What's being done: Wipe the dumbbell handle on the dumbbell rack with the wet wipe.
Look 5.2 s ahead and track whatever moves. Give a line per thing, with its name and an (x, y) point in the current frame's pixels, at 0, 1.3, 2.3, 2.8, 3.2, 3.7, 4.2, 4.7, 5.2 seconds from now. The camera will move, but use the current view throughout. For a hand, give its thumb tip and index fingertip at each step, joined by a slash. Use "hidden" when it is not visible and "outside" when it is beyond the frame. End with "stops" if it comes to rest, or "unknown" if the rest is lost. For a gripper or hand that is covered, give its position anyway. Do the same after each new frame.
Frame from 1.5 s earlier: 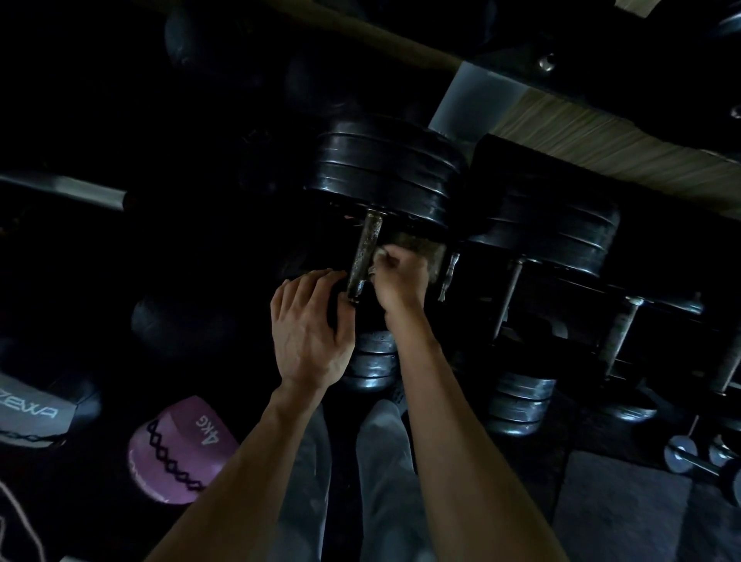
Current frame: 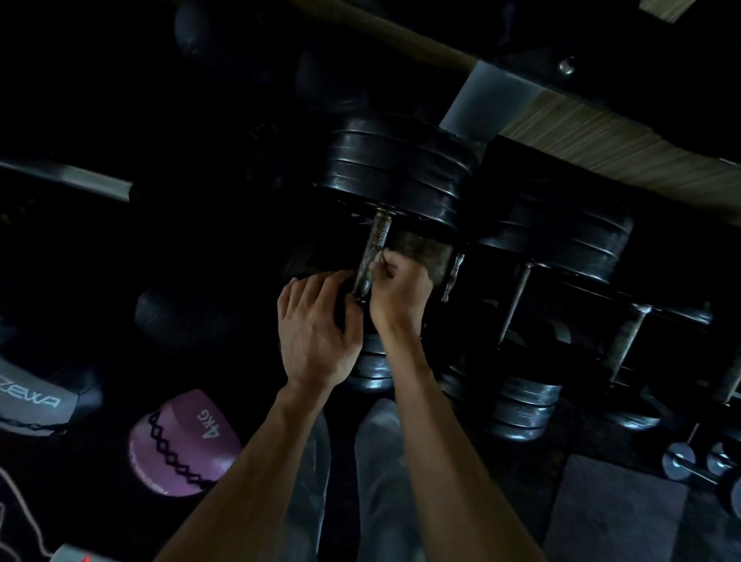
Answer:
small white wet wipe: (379, 258) (385, 230) (380, 273) (350, 274) (362, 227) (367, 226) (378, 224) (374, 225) (368, 233)
left hand: (349, 294)/(351, 280) (349, 295)/(350, 279) (355, 292)/(354, 274) (344, 262)/(354, 263) (363, 232)/(369, 247) (369, 229)/(374, 224) (379, 228)/(377, 218) (374, 225)/(379, 223) (364, 231)/(373, 233)
right hand: (383, 260)/(375, 281) (392, 232)/(380, 233) (383, 263)/(375, 271) (395, 292)/(392, 277) (401, 298)/(385, 288) (401, 305)/(381, 295) stops

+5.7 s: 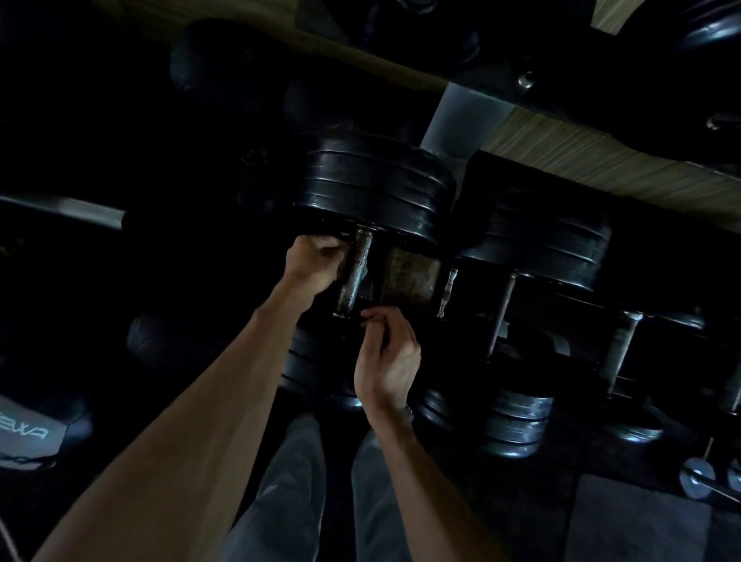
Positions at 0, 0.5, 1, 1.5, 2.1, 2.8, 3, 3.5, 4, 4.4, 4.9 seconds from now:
small white wet wipe: (348, 257) (348, 265) (347, 274) (337, 281) (341, 287) (337, 296) (335, 292) (330, 296) (351, 303) (408, 355) (526, 374)
left hand: (340, 252)/(345, 249) (341, 252)/(346, 254) (342, 272)/(351, 271) (334, 272)/(342, 271) (327, 282)/(342, 289) (331, 289)/(339, 295) (328, 289)/(334, 294) (330, 294)/(336, 294) (342, 303)/(352, 296) (396, 343)/(407, 329) (490, 374)/(484, 358)
right hand: (380, 322)/(363, 315) (379, 322)/(361, 315) (380, 322)/(361, 315) (379, 321)/(362, 316) (378, 321)/(362, 317) (378, 322)/(363, 316) (378, 321)/(362, 317) (379, 321)/(364, 316) (367, 322)/(374, 280) (416, 360)/(421, 353) (544, 369)/(548, 352)

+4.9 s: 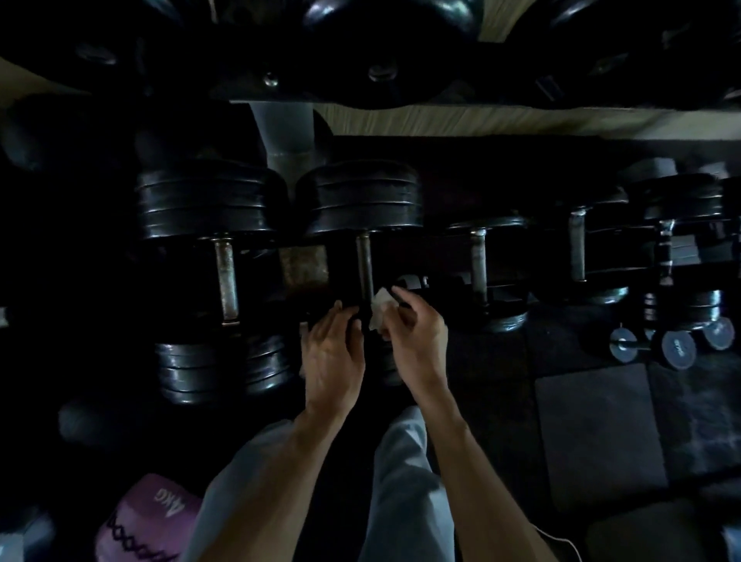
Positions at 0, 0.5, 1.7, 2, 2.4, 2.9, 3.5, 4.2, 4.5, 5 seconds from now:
small white wet wipe: (381, 309) (384, 294) (376, 295) (379, 289) (378, 286) (375, 288) (376, 278) (376, 265) (376, 270) (375, 261)
right hand: (388, 301)/(395, 286) (381, 289)/(383, 304) (382, 287)/(376, 294) (380, 284)/(378, 295) (383, 281)/(379, 292) (385, 277)/(379, 287) (382, 268)/(378, 277) (373, 262)/(366, 262) (379, 260)/(372, 264) (378, 252)/(372, 255)

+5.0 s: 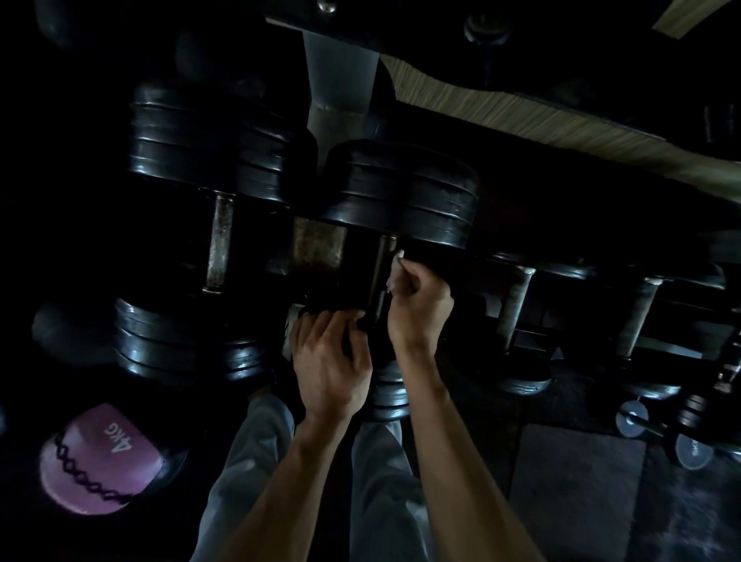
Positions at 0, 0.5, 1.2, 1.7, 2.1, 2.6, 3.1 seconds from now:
small white wet wipe: (395, 271) (398, 263) (399, 251) (399, 250) (387, 275) (367, 280) (374, 242)
left hand: (351, 328)/(362, 316) (350, 325)/(362, 316) (351, 326)/(363, 317) (351, 326)/(364, 317) (356, 324)/(364, 313) (368, 278)/(364, 273) (388, 236)/(383, 248)
right hand: (401, 261)/(393, 262) (404, 252)/(394, 258) (403, 241)/(398, 243) (403, 242)/(405, 241) (402, 272)/(403, 268) (414, 298)/(408, 289) (406, 309)/(399, 302)

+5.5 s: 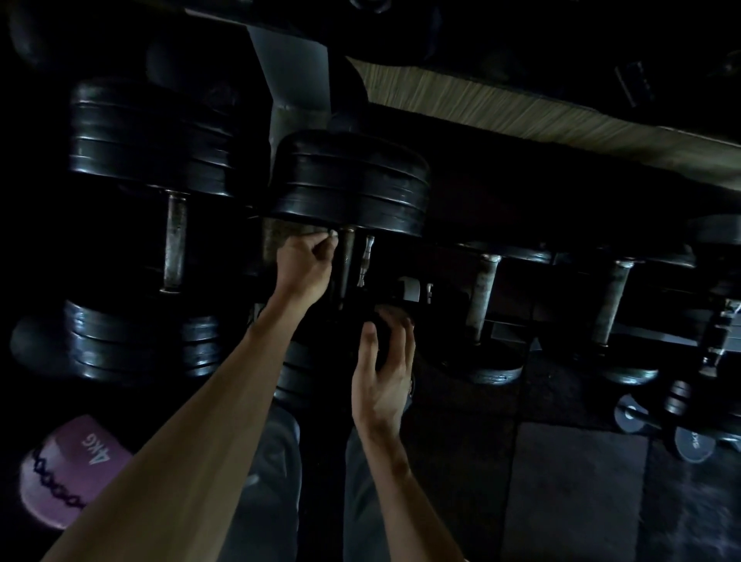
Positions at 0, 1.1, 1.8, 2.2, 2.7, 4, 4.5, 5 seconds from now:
small white wet wipe: (330, 240) (331, 249) (338, 277) (329, 282) (327, 289) (342, 298) (345, 301) (343, 278)
left hand: (337, 233)/(344, 248) (332, 239)/(327, 268) (336, 272)/(337, 268) (328, 275)/(333, 294) (326, 275)/(327, 289) (348, 304)/(333, 290) (331, 291)/(329, 286) (350, 261)/(334, 260)
right hand: (371, 321)/(378, 306) (380, 334)/(376, 322) (379, 332)/(374, 328) stops

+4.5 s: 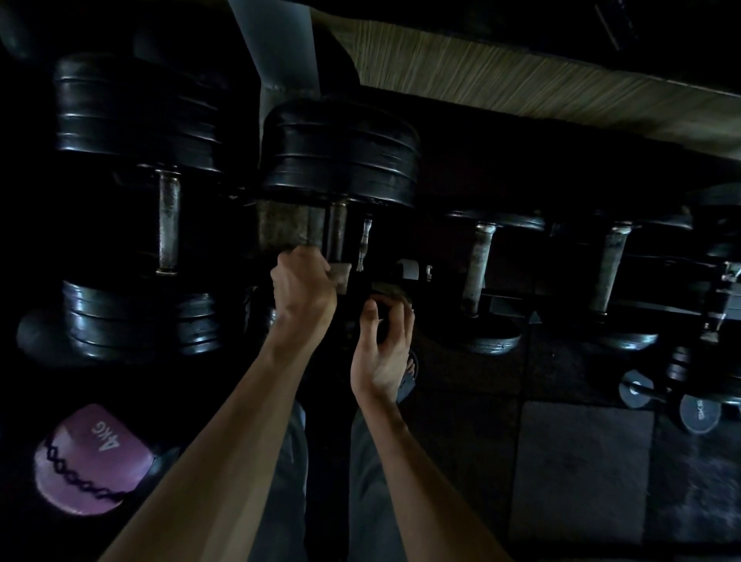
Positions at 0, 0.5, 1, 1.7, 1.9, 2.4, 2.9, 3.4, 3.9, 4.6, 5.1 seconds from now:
small white wet wipe: (339, 276) (336, 252) (341, 218) (428, 305) (442, 320) (465, 323) (517, 301) (495, 303) (498, 301) (487, 287) (492, 292)
left hand: (325, 266)/(323, 261) (343, 234)/(326, 234) (343, 206)/(325, 202) (430, 291)/(420, 293) (443, 305)/(433, 310) (464, 313)/(461, 303) (514, 294)/(505, 279) (500, 291)/(486, 285) (497, 287)/(485, 275) (457, 294)/(454, 290) (459, 296)/(459, 292)
right hand: (375, 303)/(369, 302) (375, 301)/(368, 302) (373, 300)/(369, 298) (437, 301)/(427, 293) (453, 316)/(447, 309) (474, 323)/(475, 328) (527, 302)/(527, 306) (502, 302)/(506, 281) (502, 294)/(498, 297) (484, 288)/(477, 297) (495, 285)/(496, 313)

